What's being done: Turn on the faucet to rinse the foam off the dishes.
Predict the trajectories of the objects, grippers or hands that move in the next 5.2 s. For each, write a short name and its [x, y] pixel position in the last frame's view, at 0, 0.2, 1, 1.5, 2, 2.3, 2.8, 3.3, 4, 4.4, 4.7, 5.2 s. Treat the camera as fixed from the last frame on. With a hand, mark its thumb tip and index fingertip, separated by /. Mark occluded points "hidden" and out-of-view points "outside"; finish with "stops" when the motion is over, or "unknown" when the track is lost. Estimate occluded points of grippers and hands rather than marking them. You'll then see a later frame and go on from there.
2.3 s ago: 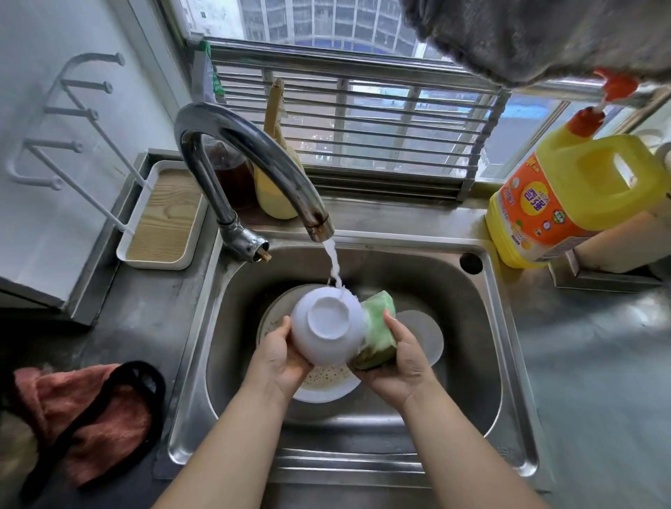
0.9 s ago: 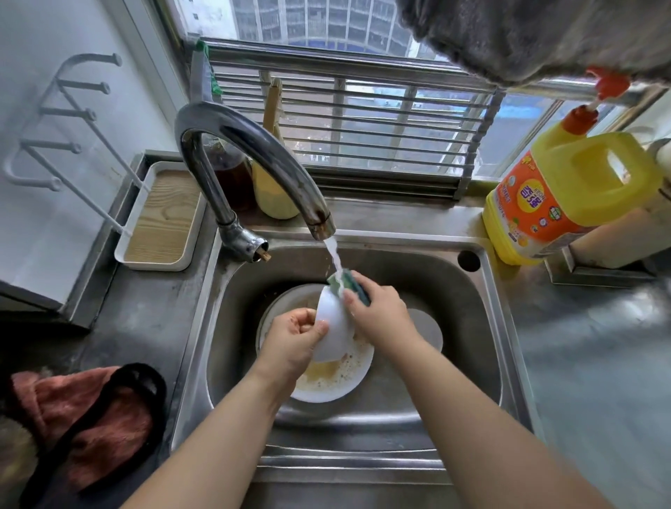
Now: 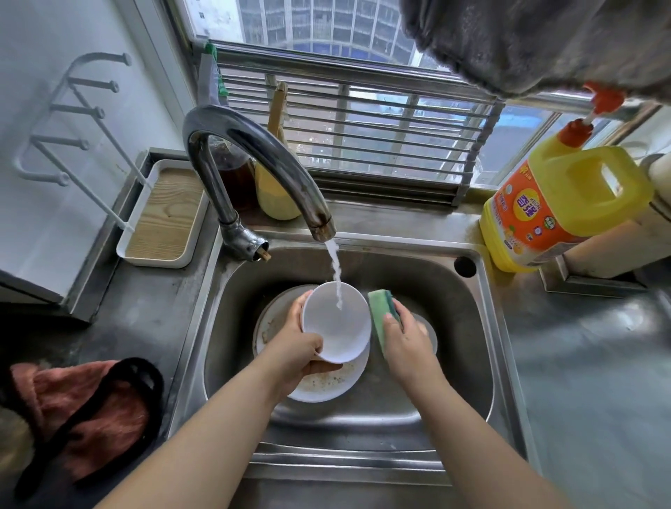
small white bowl: [337, 321] [342, 308] [325, 324] [333, 305] [334, 328] [306, 316] [336, 318] [330, 324] [337, 327] [329, 342] [335, 333] [337, 323]
green sponge: [384, 316] [346, 337] [346, 335] [338, 324] [338, 356] [357, 369] [341, 344] [347, 341] [339, 354] [336, 364] [338, 358] [339, 353]
left hand: [315, 351]/[325, 294] [328, 342]/[330, 284] [307, 342]/[337, 312] [328, 333]/[327, 292] [334, 333]/[322, 311] [283, 332]/[291, 285] [327, 331]/[342, 302] [318, 345]/[340, 328] [338, 353]/[327, 327] [322, 355]/[325, 350] [329, 350]/[331, 332] [332, 344]/[324, 324]
right hand: [384, 309]/[390, 294] [337, 356]/[328, 328] [354, 352]/[340, 339] [336, 361]/[333, 346] [346, 362]/[329, 337] [373, 363]/[354, 341] [357, 377]/[331, 345] [358, 365]/[345, 350] [335, 402]/[336, 382] [340, 392]/[338, 370] [348, 391]/[345, 369] [345, 389]/[347, 375]

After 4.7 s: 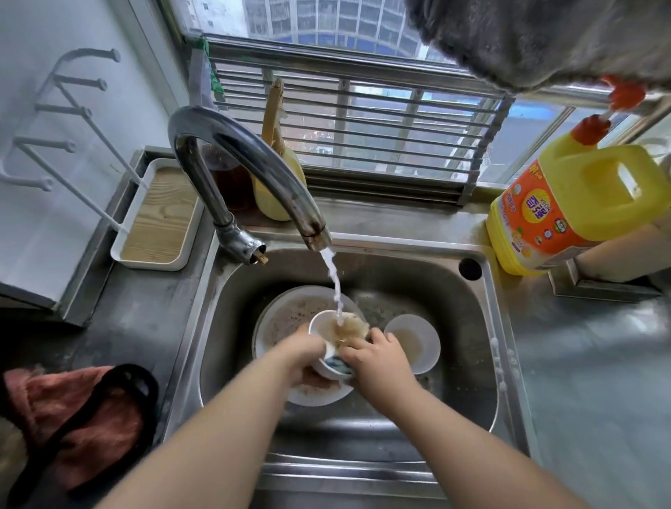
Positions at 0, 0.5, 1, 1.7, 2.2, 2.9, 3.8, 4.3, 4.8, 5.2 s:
small white bowl: [334, 338] [337, 327] [334, 324] [326, 320] [335, 335] [336, 322] [334, 328] [292, 311] [375, 369] [411, 244]
green sponge: [338, 363] [339, 358] [340, 359] [336, 345] [349, 349] [343, 347] [354, 336] [389, 351] [450, 338] [474, 336]
left hand: [329, 355]/[330, 336] [331, 349]/[324, 328] [319, 336]/[302, 295] [311, 328]/[309, 314] [313, 344]/[333, 333] [332, 346]/[330, 313] [320, 340]/[318, 315] [264, 329]/[262, 294] [343, 387]/[349, 380] [396, 281]/[398, 270]
right hand: [348, 397]/[345, 374] [345, 395]/[347, 381] [340, 364]/[334, 332] [349, 345]/[332, 326] [377, 391]/[354, 359] [353, 364]/[344, 349] [386, 389]/[364, 348] [409, 377]/[384, 323] [451, 365]/[449, 322] [464, 355]/[471, 326]

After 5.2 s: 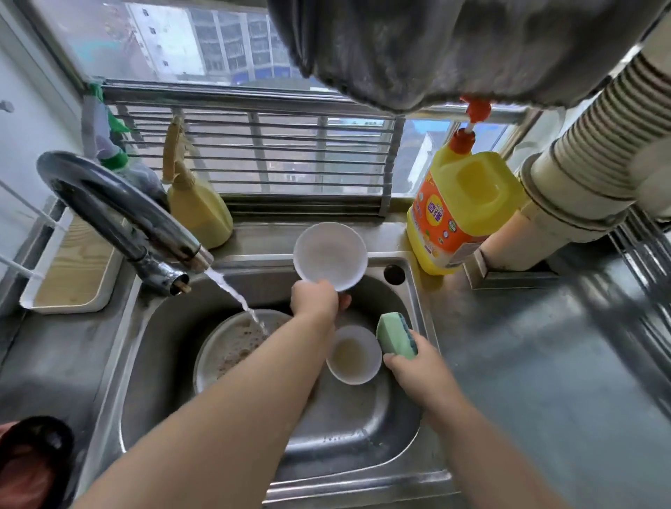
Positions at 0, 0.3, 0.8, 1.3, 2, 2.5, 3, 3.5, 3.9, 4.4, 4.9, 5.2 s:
small white bowl: [330, 256] [332, 221] stops
small white bowl: [353, 355] [353, 355] [353, 355] [353, 355] [265, 342] [252, 365] [256, 347] [253, 354] [267, 349] [265, 362] [264, 347] [267, 345]
green sponge: [395, 336] [393, 331] [401, 338] [407, 352] [273, 374] [276, 375] [278, 356] [275, 365] [279, 374] [284, 384] [280, 374] [280, 373]
left hand: [320, 293]/[323, 283] [328, 245]/[327, 246] [345, 304]/[339, 319] [344, 373]/[340, 364] [257, 364]/[258, 317] [229, 386]/[261, 352] [252, 377]/[254, 336] [245, 377]/[253, 344] [262, 364]/[269, 341] [258, 387]/[272, 356] [265, 381]/[262, 348] [270, 378]/[263, 346]
right hand: [386, 356]/[394, 328] [384, 346]/[390, 322] [388, 349]/[396, 329] [393, 359]/[403, 338] [270, 388]/[265, 375] [305, 398]/[286, 381] [293, 408]/[274, 389] [293, 387]/[272, 362] [271, 416]/[268, 380] [296, 418]/[279, 392] [291, 417]/[275, 390] [289, 415]/[277, 393]

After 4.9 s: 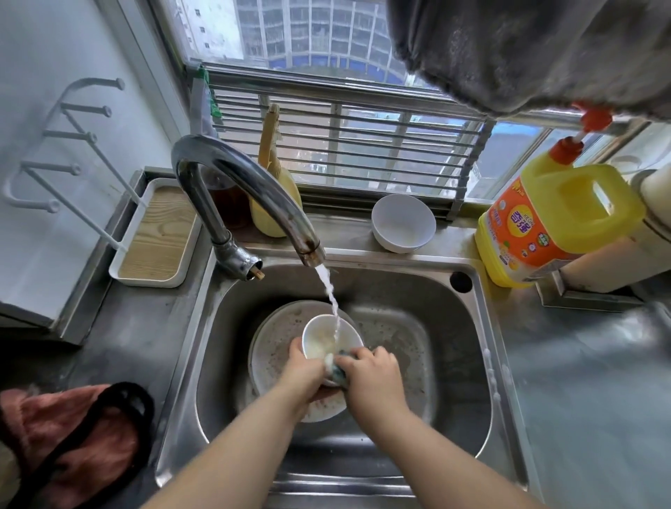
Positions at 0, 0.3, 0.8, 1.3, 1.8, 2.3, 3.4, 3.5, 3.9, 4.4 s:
small white bowl: [331, 342] [335, 340] [329, 369] [332, 346] [329, 363] [331, 358] [354, 315] [354, 306] [324, 302] [330, 317]
green sponge: [339, 369] [339, 368] [345, 385] [338, 373] [339, 383] [341, 378] [411, 370] [413, 372] [404, 372] [397, 374]
left hand: [329, 375]/[323, 341] [334, 372]/[325, 340] [304, 383]/[325, 364] [328, 377]/[329, 351] [308, 383]/[329, 363] [320, 373]/[329, 345] [310, 350]/[320, 304] [312, 337]/[316, 295] [297, 324]/[289, 278] [309, 329]/[312, 301]
right hand: [348, 413]/[334, 384] [346, 411]/[336, 388] [366, 385]/[348, 372] [352, 421]/[344, 396] [372, 391]/[358, 382] [357, 375]/[335, 354] [396, 368]/[401, 356] [399, 370]/[406, 358] [389, 371]/[394, 357] [384, 371]/[391, 361]

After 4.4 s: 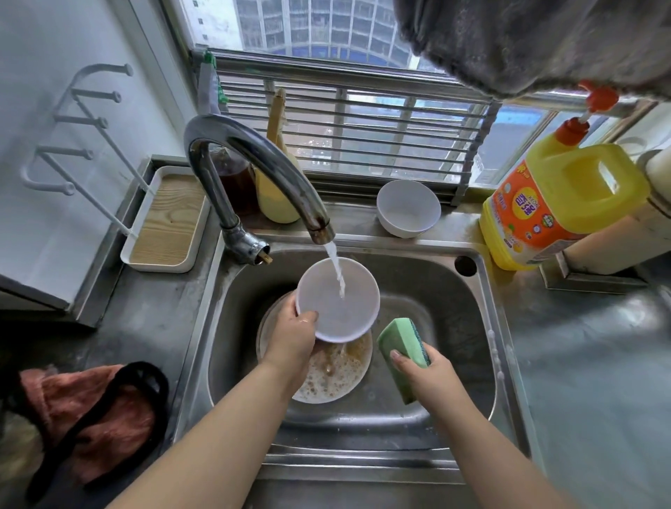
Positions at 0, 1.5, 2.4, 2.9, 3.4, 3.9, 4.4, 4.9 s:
small white bowl: [338, 299] [322, 302] [327, 314] [332, 325] [331, 321] [334, 320] [342, 331] [341, 316]
green sponge: [404, 352] [382, 343] [411, 373] [420, 361] stops
left hand: [316, 311]/[320, 284] [301, 325]/[309, 293] [309, 341]/[317, 299] [312, 346]/[312, 318] [322, 350]/[315, 322] [319, 343]/[322, 316] [320, 349]/[338, 308] [317, 301]/[322, 296]
right hand: [391, 352]/[397, 342] [378, 328]/[370, 337] [419, 367]/[427, 363] [349, 351]/[339, 342] [337, 362]/[334, 346] [344, 349]/[333, 335] [368, 335]/[361, 323] [357, 341]/[366, 298]

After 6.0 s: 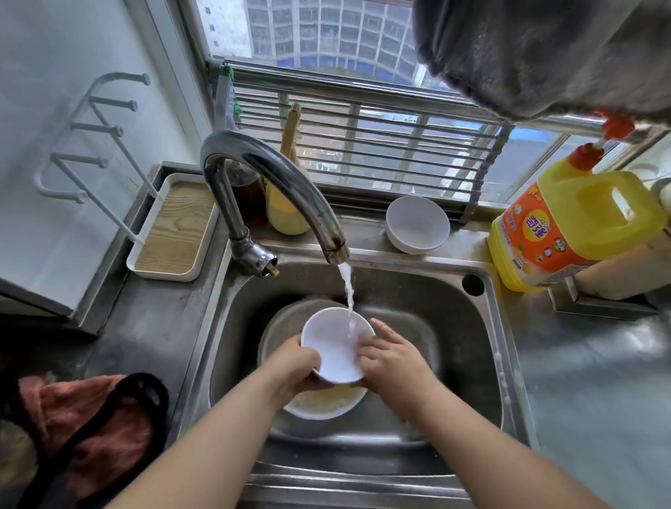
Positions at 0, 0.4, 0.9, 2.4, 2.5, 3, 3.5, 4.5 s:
small white bowl: [417, 224] [417, 224] [417, 224] [417, 224] [414, 222] [356, 307] [330, 348] [340, 349]
small white bowl: [338, 344] [342, 324] [344, 351] [416, 334] stops
left hand: [319, 368]/[332, 338] [328, 361]/[327, 329] [328, 360]/[335, 356] [348, 356]/[355, 347] [348, 353]/[355, 344] [347, 318]/[349, 313] [307, 372]/[325, 341] [321, 367]/[334, 343]
right hand: [364, 375]/[361, 372] [351, 415]/[349, 396] [352, 385]/[366, 378] [419, 262]/[428, 228] [418, 249]/[417, 230] [372, 370]/[365, 368] [351, 388]/[354, 386] [359, 395]/[355, 380]

